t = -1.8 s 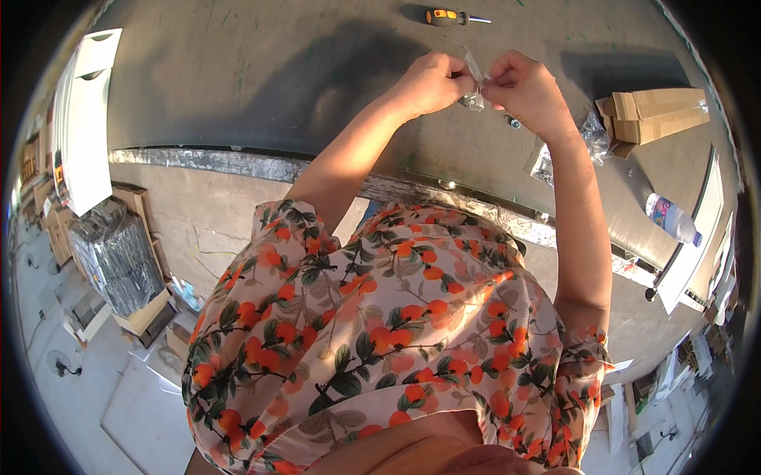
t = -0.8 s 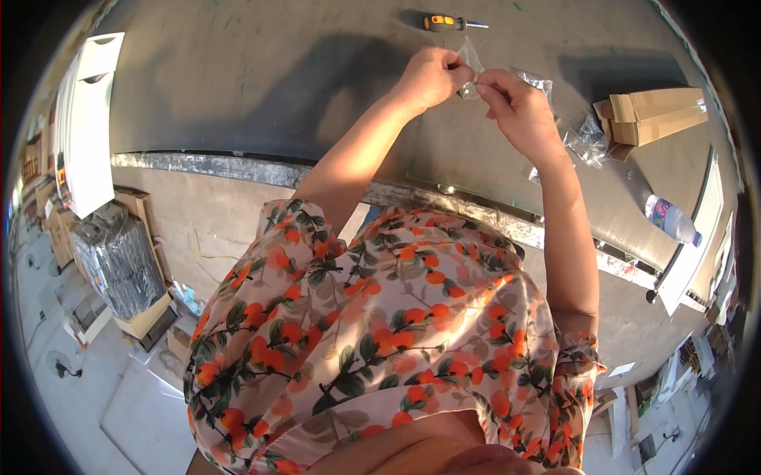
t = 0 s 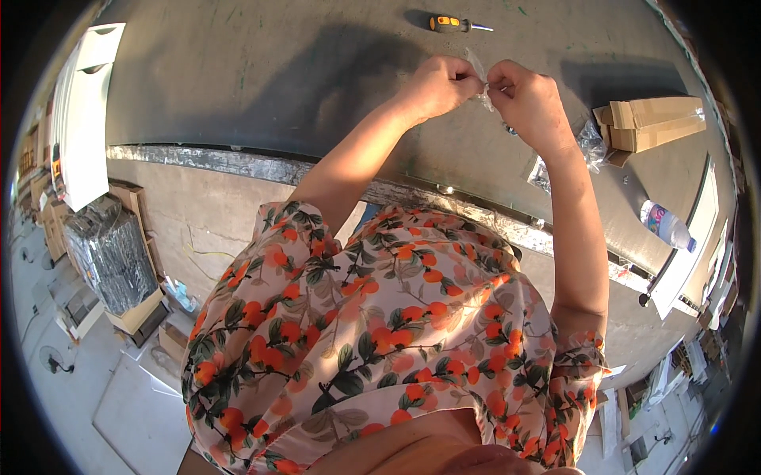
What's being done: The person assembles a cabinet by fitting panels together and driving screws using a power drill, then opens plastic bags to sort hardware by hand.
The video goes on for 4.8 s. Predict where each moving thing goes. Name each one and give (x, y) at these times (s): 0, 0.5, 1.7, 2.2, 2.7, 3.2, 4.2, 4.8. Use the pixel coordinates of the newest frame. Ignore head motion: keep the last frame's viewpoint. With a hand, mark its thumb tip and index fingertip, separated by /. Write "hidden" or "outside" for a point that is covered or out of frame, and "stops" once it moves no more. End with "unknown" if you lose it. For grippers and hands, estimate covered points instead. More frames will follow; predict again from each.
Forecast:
small clear plastic bag of screws: (480, 83) (481, 85) (503, 118) (562, 157) (562, 157) hidden hidden hidden
orange and black power drill: (57, 168) (57, 168) (57, 168) (57, 168) (57, 168) (57, 168) (152, 53) (295, 40)
left hand: (478, 85)/(476, 88) (477, 85)/(476, 91) (381, 190)/(379, 196) (306, 238)/(310, 244) (187, 188)/(192, 190) (136, 144)/(138, 146) (142, 107)/(141, 104) (162, 77)/(160, 68)
right hand: (496, 89)/(495, 80) (496, 97)/(496, 85) (523, 126)/(524, 126) (511, 141)/(512, 138) (254, 99)/(262, 96) (153, 68)/(160, 60) (133, 68)/(145, 46) (241, 43)/(253, 34)

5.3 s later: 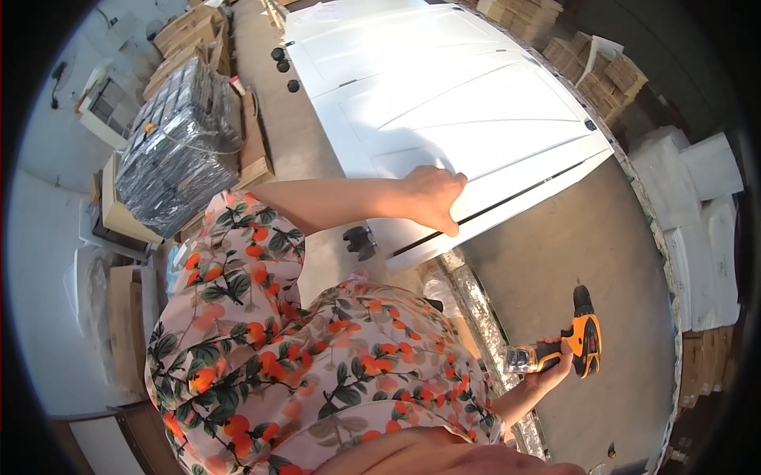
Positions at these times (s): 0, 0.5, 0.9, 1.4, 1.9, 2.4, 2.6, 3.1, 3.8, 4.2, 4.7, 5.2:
orange and black power drill: (573, 342) (554, 314) (553, 305) (572, 300) stops
narrow white drawer: (597, 154) (597, 154) (597, 154) (597, 154) (597, 154) (606, 156) (611, 151) (613, 174) (615, 201) (630, 235) (638, 336) (659, 322)
white cabinet side panel: (490, 220) (490, 220) (490, 220) (490, 220) (490, 220) (490, 220) (490, 220) (490, 220) (490, 220) (490, 220) (490, 220) (517, 213)
left hand: (448, 224)/(449, 192) (444, 217)/(449, 187) (462, 233)/(474, 209) (432, 243)/(438, 212) (450, 228)/(475, 194) (583, 182)/(585, 160) (596, 176)/(593, 154) (615, 213)/(619, 205) (606, 221)/(596, 214) (611, 204)/(587, 198) (569, 271)/(576, 245) (461, 233)/(462, 214)
right hand: (567, 342)/(570, 329) (538, 329)/(558, 327) (531, 322)/(557, 315) (576, 242)/(581, 234) (593, 152)/(581, 162) (598, 155)/(611, 157) (601, 160)/(604, 163) (639, 188)/(624, 191) (650, 222)/(645, 222) (662, 270)/(659, 267) (648, 386)/(649, 383) (595, 182)/(583, 179)

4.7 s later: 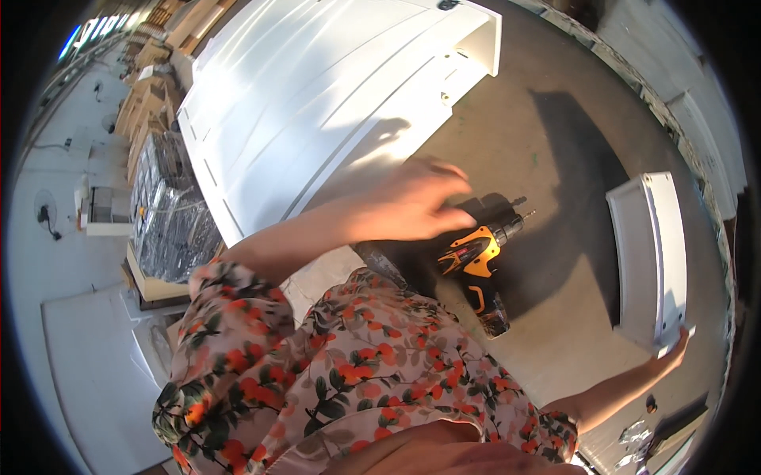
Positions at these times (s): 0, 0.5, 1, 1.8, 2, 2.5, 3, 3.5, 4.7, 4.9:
white cabinet side panel: (375, 154) (381, 183) (381, 205) (380, 185) (374, 186) (376, 194) (374, 191) (374, 183) (395, 197) (371, 159)
left hand: (463, 222)/(467, 186) (334, 224)/(329, 206) (293, 262)/(306, 260) (305, 272)/(296, 263) (301, 283)/(287, 273) (292, 299)/(271, 288) (290, 297)/(269, 299) (286, 292)/(270, 281) (262, 257)/(296, 257) (232, 219)/(265, 215)
right hand: (678, 323)/(682, 317) (500, 94)/(497, 96) (497, 72)/(491, 74) (513, 64)/(504, 64) (506, 61)/(499, 63) (517, 45)/(503, 41) (514, 42)/(504, 42) (507, 34)/(489, 41) (530, 80)/(528, 94) (545, 53)/(526, 60)

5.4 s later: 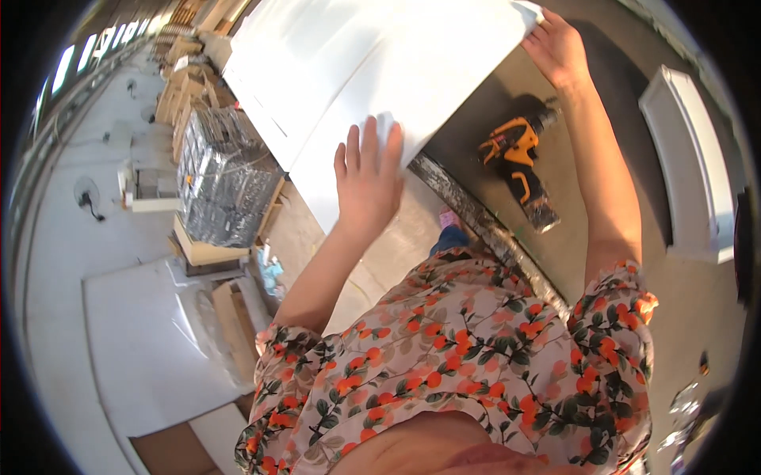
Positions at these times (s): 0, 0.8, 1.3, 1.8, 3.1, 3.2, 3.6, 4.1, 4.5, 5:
orange and black power drill: (516, 150) (446, 125) (429, 134) (448, 137) (658, 164) (666, 160) (676, 263) stops
white cabinet side panel: (398, 95) (339, 90) (327, 75) (367, 102) (606, 118) stops
left hand: (396, 181)/(396, 130) (287, 189)/(270, 156) (268, 211)/(253, 171) (304, 204)/(301, 164) (357, 85)/(331, 65) (360, 66)/(325, 45) (413, 102)/(394, 84) (387, 162)/(371, 112) (430, 163)/(426, 112) (245, 16)/(224, 17)
right hand: (573, 44)/(551, 39) (424, 153)/(428, 101) (397, 167)/(405, 112) (420, 170)/(423, 115) (655, 179)/(679, 140) (662, 171)/(684, 139) (637, 133)/(652, 116) (585, 140)/(620, 114) (592, 161)/(628, 141) (661, 163)/(680, 142)

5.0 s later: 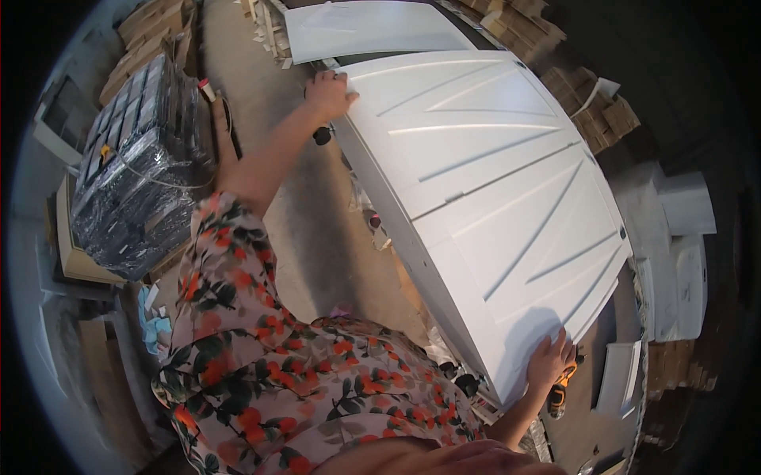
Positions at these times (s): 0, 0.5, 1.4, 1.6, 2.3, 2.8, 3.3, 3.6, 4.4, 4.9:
orange and black power drill: (562, 378) (562, 378) (562, 378) (577, 372) (551, 358) (542, 425) (520, 462) (507, 472) (441, 240) (494, 238)
white cabinet door with V pattern: (458, 125) (449, 129) (474, 84) (478, 68) (510, 123) (530, 216) (504, 226) (498, 224) (475, 267) (475, 267)
small black metal hinge: hidden hidden hidden hidden hidden hidden (409, 173) (409, 173) (409, 173) (423, 208)
left hand: (354, 96)/(342, 77) (346, 72)/(330, 64) outside outside (442, 17)/outside (571, 255)/(584, 244) (488, 378)/(501, 366) (484, 382)/(506, 366) (393, 173)/(401, 170) (418, 228)/(435, 217)
right hand: (548, 338)/(564, 326) (550, 341)/(565, 329) (533, 339)/(550, 330) (560, 359)/(582, 352) (537, 368)/(550, 362) (540, 415)/(538, 417) (513, 455)/(518, 450) (501, 462)/(507, 453) (460, 288)/(465, 268) (472, 272)/(485, 251)

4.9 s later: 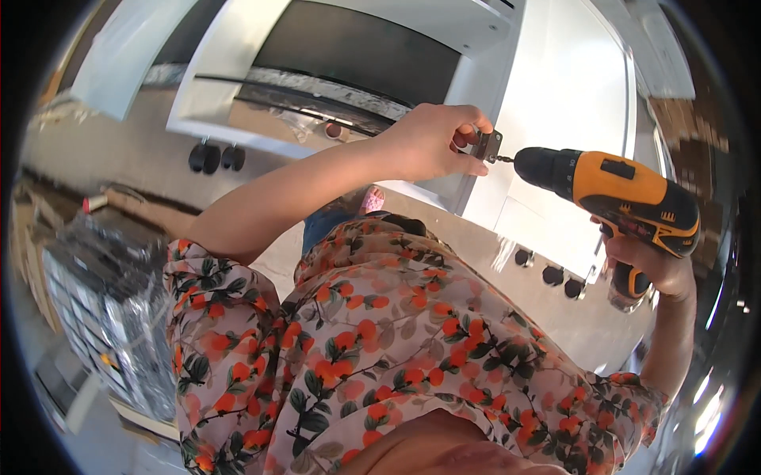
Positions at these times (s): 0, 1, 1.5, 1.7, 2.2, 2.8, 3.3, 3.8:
orange and black power drill: (621, 202) (604, 255) (605, 278) (600, 285) (601, 286) (625, 296) (608, 272) (608, 267)
small black metal hinge: (486, 146) (512, 205) (510, 217) (508, 223) (504, 215) stops
left hand: (485, 169)/(484, 133) (505, 226)/(521, 205) (505, 238)/(512, 225) (504, 240)/(507, 231) (499, 229)/(504, 223) (523, 213)/(524, 208) (500, 182)/(489, 194) (502, 211)/(491, 208)
right hand: (609, 249)/(604, 205) (588, 294)/(586, 257) (588, 308)/(588, 289) (581, 313)/(584, 292) (574, 320)/(576, 296) (598, 340)/(605, 295) (583, 307)/(583, 282) (579, 299)/(582, 273)

